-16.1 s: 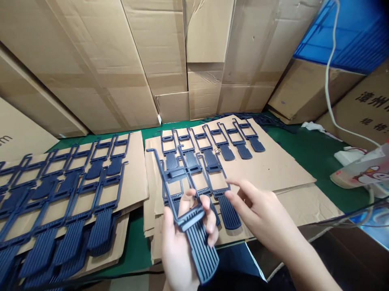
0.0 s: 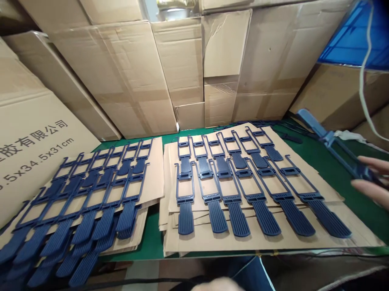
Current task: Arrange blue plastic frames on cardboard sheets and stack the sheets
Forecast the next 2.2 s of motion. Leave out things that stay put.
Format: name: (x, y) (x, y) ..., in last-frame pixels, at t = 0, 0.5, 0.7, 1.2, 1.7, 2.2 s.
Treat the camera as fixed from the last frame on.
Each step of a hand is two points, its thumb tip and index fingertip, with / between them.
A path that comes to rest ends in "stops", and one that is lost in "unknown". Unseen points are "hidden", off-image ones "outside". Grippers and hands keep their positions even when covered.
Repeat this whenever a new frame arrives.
left hand: (248, 259)/(258, 269) (79, 202)/(96, 198) (151, 180)/(155, 175) (168, 179)/(171, 172) (171, 181)/(172, 174) (169, 184)/(169, 178)

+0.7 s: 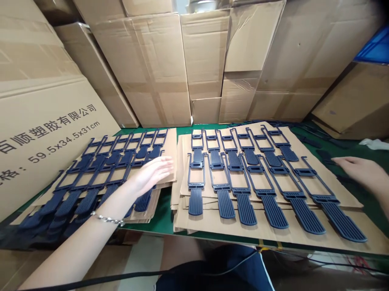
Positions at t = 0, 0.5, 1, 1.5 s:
left hand: (167, 162)/(171, 158) (182, 163)/(184, 158) (185, 165)/(185, 159) (182, 168)/(182, 163)
right hand: (334, 157)/(332, 162) (312, 159)/(310, 157) (313, 154)/(308, 150) (319, 153)/(318, 144)

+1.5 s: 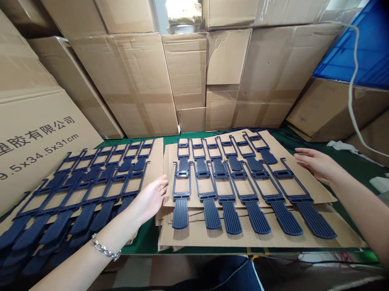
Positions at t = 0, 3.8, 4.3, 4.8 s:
blue plastic frame: (250, 199) (80, 202) stops
cardboard sheet with blue frames: (237, 171) (105, 176) stops
left hand: (167, 181)/(168, 175) outside/(6, 208) unknown
right hand: (294, 158)/(293, 149) (175, 157)/(175, 155) unknown

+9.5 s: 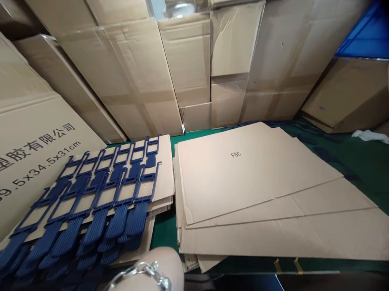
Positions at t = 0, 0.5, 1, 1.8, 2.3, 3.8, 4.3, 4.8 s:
cardboard sheet marked FSC: (246, 170) (246, 170) (249, 182) (255, 183) (247, 184) stops
bunch of blue plastic frames: hidden hidden hidden (247, 124) (240, 129) (225, 108) (232, 134) (237, 147)

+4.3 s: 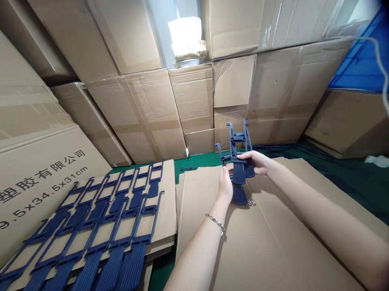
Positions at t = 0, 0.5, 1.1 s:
bunch of blue plastic frames: (238, 164) (245, 177) (242, 177)
right hand: (237, 158)/(231, 163) (240, 172)/(241, 172) (239, 172)/(240, 173)

